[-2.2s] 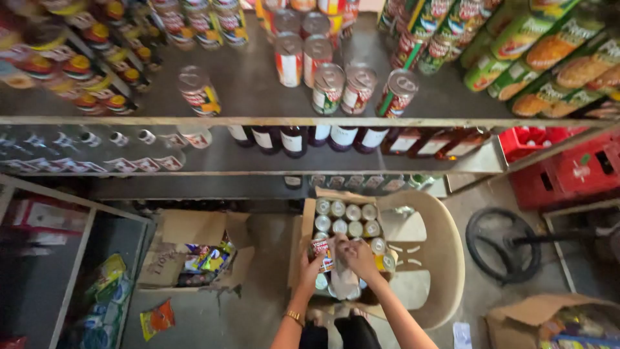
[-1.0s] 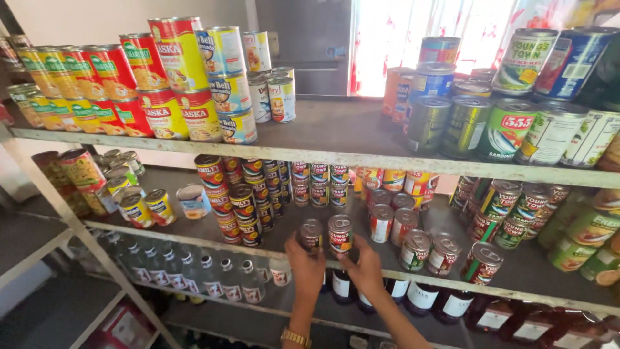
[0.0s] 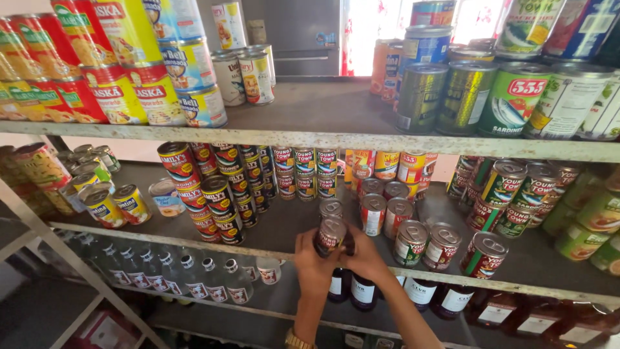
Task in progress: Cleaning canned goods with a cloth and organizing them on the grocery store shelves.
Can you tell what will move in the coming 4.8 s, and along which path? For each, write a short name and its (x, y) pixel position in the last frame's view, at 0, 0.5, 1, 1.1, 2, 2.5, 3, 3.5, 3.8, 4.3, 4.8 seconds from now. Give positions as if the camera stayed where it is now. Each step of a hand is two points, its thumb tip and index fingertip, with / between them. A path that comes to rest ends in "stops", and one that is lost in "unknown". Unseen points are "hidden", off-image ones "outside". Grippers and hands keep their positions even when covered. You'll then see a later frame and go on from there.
red Young's Town sardine can: (331, 210) (330, 217) (322, 232) (321, 233) stops
red and yellow Young's Town sardine can: (329, 237) (353, 237) (356, 238) stops
red sardine can with green tag: (482, 256) (482, 256) (482, 256) (482, 256) (488, 259) outside outside outside outside outside outside
left hand: (341, 249)/(319, 230) (337, 226)/(313, 201) (334, 243)/(322, 214) (333, 244)/(319, 215) (526, 274)/(492, 245) outside outside outside outside outside outside
right hand: (340, 256)/(337, 222) (345, 255)/(364, 235) (355, 256)/(367, 231) (357, 257)/(369, 229) (510, 276)/(524, 252) outside outside outside outside outside outside

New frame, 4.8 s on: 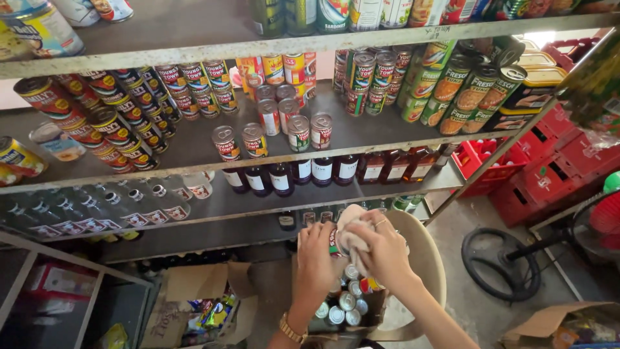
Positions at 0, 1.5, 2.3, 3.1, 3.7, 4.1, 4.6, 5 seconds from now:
red sardine can with green tag: (334, 241) (336, 248) (315, 243) (327, 253) (328, 264) (324, 248) (336, 254) (333, 251)
beige cleaning cloth: (354, 233) (352, 231) (336, 248) (342, 234) (335, 239) (375, 240) (331, 214) (331, 233)
left hand: (346, 259)/(335, 229) (351, 259)/(334, 232) (305, 225)/(332, 224) (312, 235)/(337, 229) (310, 239)/(337, 232) (312, 234)/(318, 230) (315, 237)/(331, 234) (312, 238)/(322, 233)
right hand: (358, 246)/(348, 230) (358, 251)/(349, 240) (344, 286)/(330, 260) (356, 265)/(339, 245) (349, 271)/(333, 253) (384, 250)/(373, 231) (348, 223)/(339, 209) (333, 258)/(331, 231)

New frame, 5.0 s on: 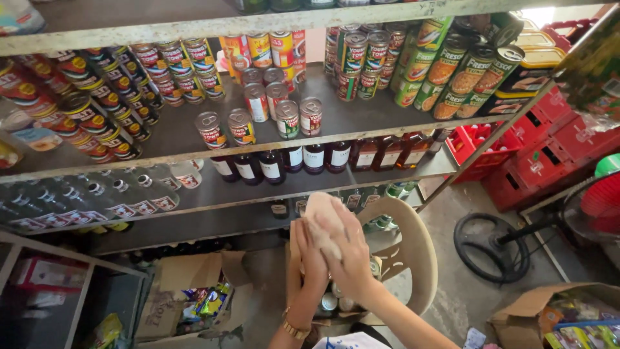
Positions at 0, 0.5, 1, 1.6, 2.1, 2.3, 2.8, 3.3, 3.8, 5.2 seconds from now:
red sardine can with green tag: (326, 237) (322, 233) (323, 239) (325, 241) (324, 241) (333, 250) (337, 252) (340, 253) (335, 238) (328, 228)
beige cleaning cloth: (323, 219) (337, 208) (346, 212) (334, 210) (337, 213) (340, 220) (346, 224) (350, 222) (371, 208) (366, 207)
left hand: (305, 223)/(315, 218) (300, 216)/(309, 213) (327, 223)/(328, 218) (311, 223)/(324, 224) (311, 222)/(315, 218) (316, 225)/(330, 229) (322, 227)/(331, 223) (322, 227)/(328, 227) (314, 221)/(330, 227) (318, 212)/(331, 210)
right hand: (325, 244)/(323, 216) (338, 233)/(346, 207) (329, 211)/(336, 209) (328, 217)/(336, 194) (339, 229)/(350, 193) (327, 225)/(333, 200) (336, 236)/(337, 207) (338, 238)/(338, 207) (381, 198)/(380, 183) (372, 208)/(370, 192)

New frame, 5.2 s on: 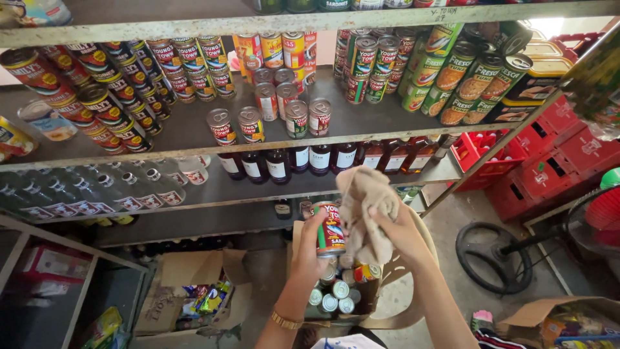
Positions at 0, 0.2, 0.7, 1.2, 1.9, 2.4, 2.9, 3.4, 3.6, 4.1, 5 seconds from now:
red sardine can with green tag: (328, 229) (325, 228) (332, 230) (341, 234) (339, 230) (334, 225) (332, 239) (328, 242) (332, 239) (331, 253) (312, 236)
beige cleaning cloth: (366, 208) (351, 217) (351, 211) (352, 214) (351, 204) (358, 201) (349, 203) (345, 211) (353, 204) (338, 219) (336, 236)
left hand: (319, 213)/(332, 211) (315, 213)/(321, 211) (310, 212)/(321, 209) (320, 219)/(326, 214) (323, 211)/(322, 214) (348, 226)/(340, 216) (320, 225)/(327, 223) (314, 221)/(323, 222) (307, 222)/(328, 222) (310, 223)/(323, 221) (298, 227)/(319, 220)
right hand: (372, 209)/(371, 194) (354, 221)/(362, 193) (349, 216)/(353, 196) (358, 212)/(351, 202) (358, 211)/(351, 200) (353, 211)/(358, 200) (347, 218)/(350, 202) (340, 227)/(346, 208) (350, 211)/(353, 198) (325, 233)/(330, 203) (326, 261)/(332, 216)

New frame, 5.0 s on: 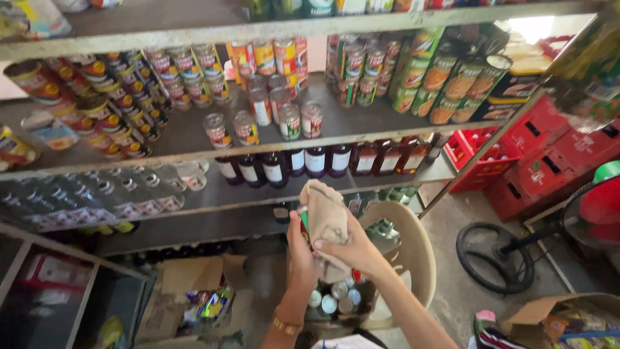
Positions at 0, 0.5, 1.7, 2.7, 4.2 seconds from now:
red sardine can with green tag: (305, 224) (303, 226) (321, 241) (319, 273) (197, 100)
beige cleaning cloth: (326, 221) (323, 228) (334, 208) (334, 255) hidden
left hand: (291, 215)/(312, 209) (288, 218)/(314, 208) (313, 242)/(308, 220) (312, 259)/(317, 258) (199, 126)/(179, 115)
right hand: (317, 244)/(323, 203) (316, 261)/(329, 203) (332, 216)/(331, 203) (331, 255)/(330, 250) (191, 115)/(192, 94)

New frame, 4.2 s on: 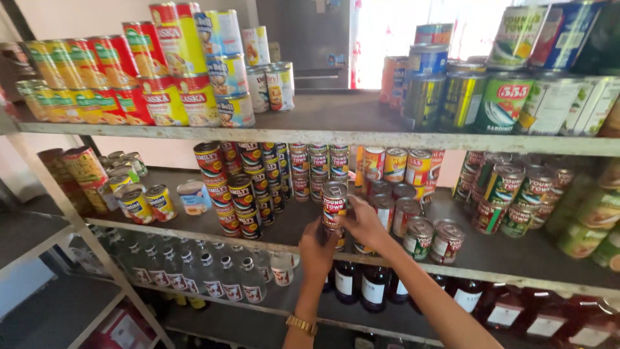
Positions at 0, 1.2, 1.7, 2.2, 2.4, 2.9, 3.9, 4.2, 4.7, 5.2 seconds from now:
red and white sardine can with green tag: (447, 242) (447, 242) (450, 247) (475, 287) (454, 331) outside outside outside outside outside
left hand: (338, 231)/(322, 216) (362, 249)/(349, 238) (471, 270)/(452, 242) (496, 290)/(471, 267) (456, 318)/(454, 313) outside outside outside outside outside
right hand: (335, 219)/(340, 200) (386, 233)/(388, 207) (461, 258)/(465, 229) (490, 302)/(506, 274) (487, 343)/(485, 308) outside outside outside outside outside

